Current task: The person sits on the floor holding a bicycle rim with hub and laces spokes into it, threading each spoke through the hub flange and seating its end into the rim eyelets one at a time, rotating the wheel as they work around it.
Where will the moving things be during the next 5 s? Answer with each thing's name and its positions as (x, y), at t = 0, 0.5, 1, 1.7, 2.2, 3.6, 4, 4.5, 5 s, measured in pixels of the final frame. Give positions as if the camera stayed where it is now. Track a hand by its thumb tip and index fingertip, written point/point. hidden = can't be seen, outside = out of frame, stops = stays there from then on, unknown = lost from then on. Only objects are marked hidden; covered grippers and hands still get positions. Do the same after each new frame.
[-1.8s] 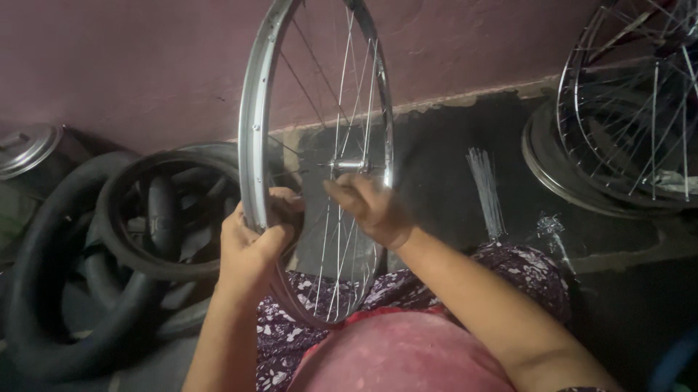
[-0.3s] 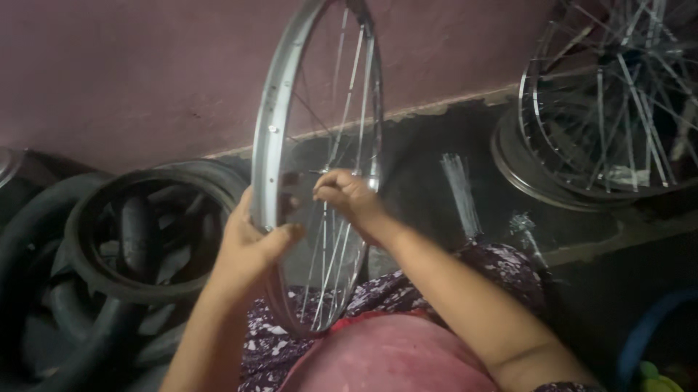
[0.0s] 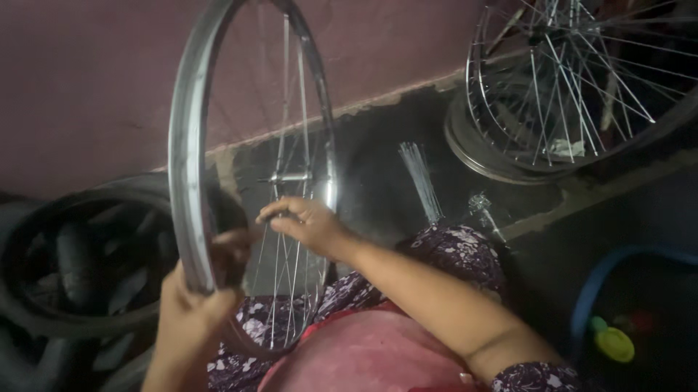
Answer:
silver bicycle wheel with hub, partly laced: (267, 174) (253, 168) (260, 162) (273, 164) (294, 164) (280, 171) (274, 172) stops
left hand: (237, 292)/(237, 244) (226, 305)/(225, 251) (204, 289)/(199, 241) (301, 247)/(296, 205) (317, 231)/(328, 204) (334, 199)/(342, 191) (332, 200)/(340, 193) (331, 198)/(337, 191) (330, 198)/(336, 188)
right hand: (272, 225)/(262, 216) (434, 200)/(434, 186) (478, 225)/(478, 221) (425, 251)/(421, 247) (362, 311)/(360, 306) (415, 228)/(416, 209) (357, 207)/(338, 192) (330, 205)/(323, 190) (337, 201)/(328, 187)

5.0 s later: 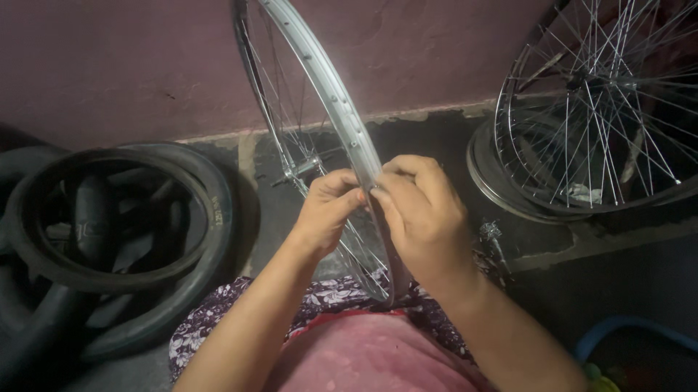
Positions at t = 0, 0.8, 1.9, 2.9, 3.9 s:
left hand: (365, 192)/(371, 185) (364, 184)/(373, 179) (372, 191)/(380, 189) (343, 185)/(351, 188) (351, 178)/(358, 177)
right hand: (381, 193)/(379, 177) (380, 196)/(377, 180) (396, 206)/(383, 187) (382, 211)/(371, 181) (386, 189)/(374, 158)

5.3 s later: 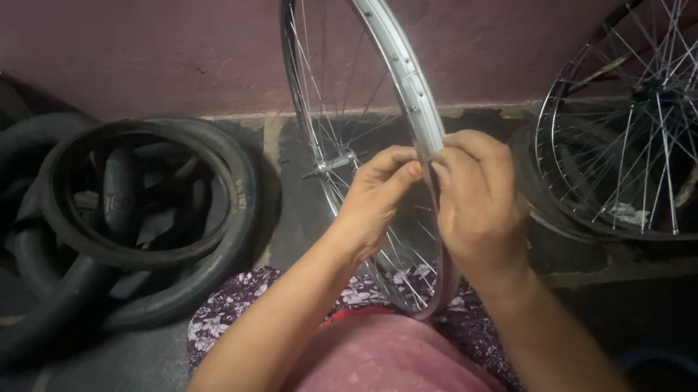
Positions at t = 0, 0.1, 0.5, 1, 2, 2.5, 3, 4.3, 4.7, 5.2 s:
silver bicycle wheel with hub, partly laced: (360, 152) (359, 152) (358, 154) (355, 155) (357, 154) (351, 156) (357, 155) (322, 135) (323, 137) (333, 139)
left hand: (419, 167)/(428, 162) (421, 166)/(430, 160) (419, 161)/(429, 149) (405, 163)/(419, 150) (396, 170)/(414, 161) (397, 175)/(410, 171) (399, 177)/(408, 165) (263, 125)/(266, 81) (241, 130)/(251, 77) (236, 127)/(254, 71)
right hand: (436, 161)/(438, 150) (437, 161)/(441, 149) (439, 175)/(429, 153) (428, 189)/(418, 169) (426, 195)/(415, 172) (430, 264)/(435, 229) (424, 266)/(427, 231) (368, 154)/(369, 141) (342, 152)/(337, 143) (344, 212)/(329, 189)

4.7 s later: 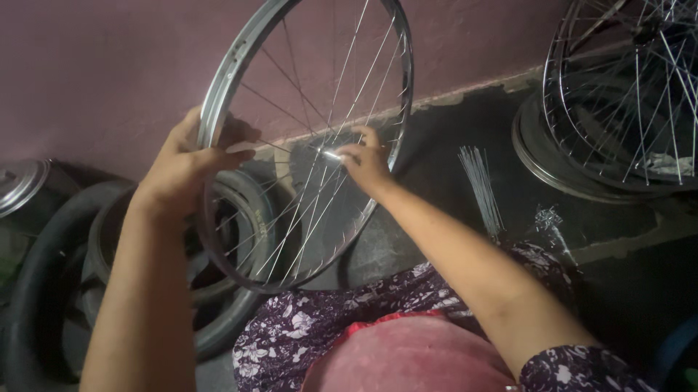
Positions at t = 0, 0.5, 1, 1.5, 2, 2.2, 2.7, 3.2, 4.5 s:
left hand: (236, 157)/(237, 110) (232, 155)/(238, 105) (244, 154)/(250, 107) (251, 153)/(250, 113) (251, 171)/(248, 127) (252, 172)/(250, 131) (253, 184)/(253, 132) (266, 223)/(260, 183) (279, 229)/(264, 173)
right hand: (342, 158)/(335, 150) (359, 213)/(339, 194) (362, 202)/(348, 180) (326, 219)/(315, 213) (315, 119)/(303, 103) (307, 120)/(296, 102) (320, 111)/(321, 106) (325, 90)/(323, 93) (521, 198)/(535, 192)

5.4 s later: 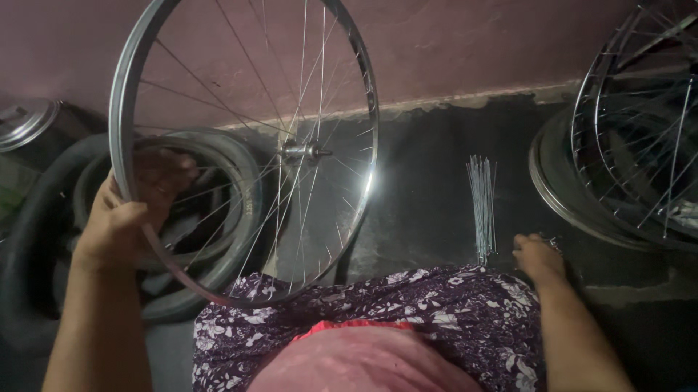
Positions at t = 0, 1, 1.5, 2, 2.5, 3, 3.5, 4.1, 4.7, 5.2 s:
silver bicycle wheel with hub, partly laced: (267, 147) (300, 153) (326, 165) (333, 163) (322, 166) (308, 171) (304, 169) (302, 173) (305, 171) (307, 170)
left hand: (139, 211)/(161, 160) (305, 227)/(302, 192) (342, 247)/(369, 227) (366, 220)/(377, 227) (362, 226)/(376, 227) (364, 224)/(376, 220) (363, 220)/(377, 213) (362, 221)/(380, 208) (348, 221)/(377, 218) (347, 224)/(374, 222)
right hand: (515, 253)/(516, 244) (509, 238)/(503, 231) (366, 341)/(364, 334) (366, 347)/(366, 341) (430, 311)/(425, 303) (363, 256)/(355, 242) (358, 243)/(352, 232) (366, 259)/(345, 236) (364, 264)/(342, 239) (365, 280)/(360, 246)

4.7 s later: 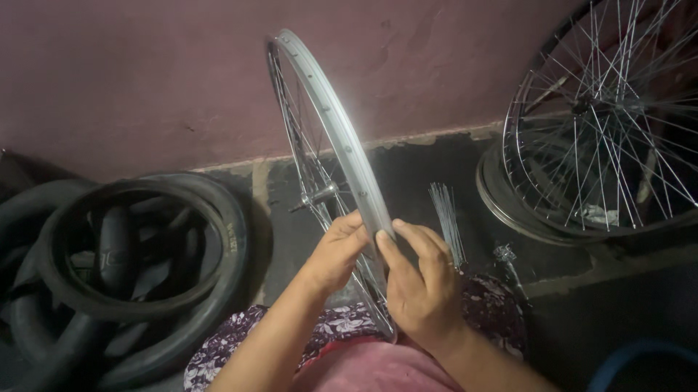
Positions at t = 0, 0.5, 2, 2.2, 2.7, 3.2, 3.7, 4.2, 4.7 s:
silver bicycle wheel with hub, partly laced: (336, 187) (335, 187) (337, 183) (337, 187) (337, 187) (320, 181) (288, 175) (305, 175) (302, 179)
left hand: (370, 227)/(389, 225) (371, 229)/(389, 227) (370, 228)/(378, 216) (371, 229)/(384, 224) (371, 236)/(384, 231) (326, 242)/(331, 209) (221, 245)/(214, 198) (228, 266)/(227, 214) (227, 279)/(226, 224)
right hand: (394, 255)/(383, 232) (392, 272)/(391, 241) (369, 311)/(389, 276) (376, 314)/(394, 283) (372, 314)/(388, 287) (341, 346)/(358, 298) (350, 272)/(338, 255) (352, 209)/(346, 183) (349, 195)/(336, 170)

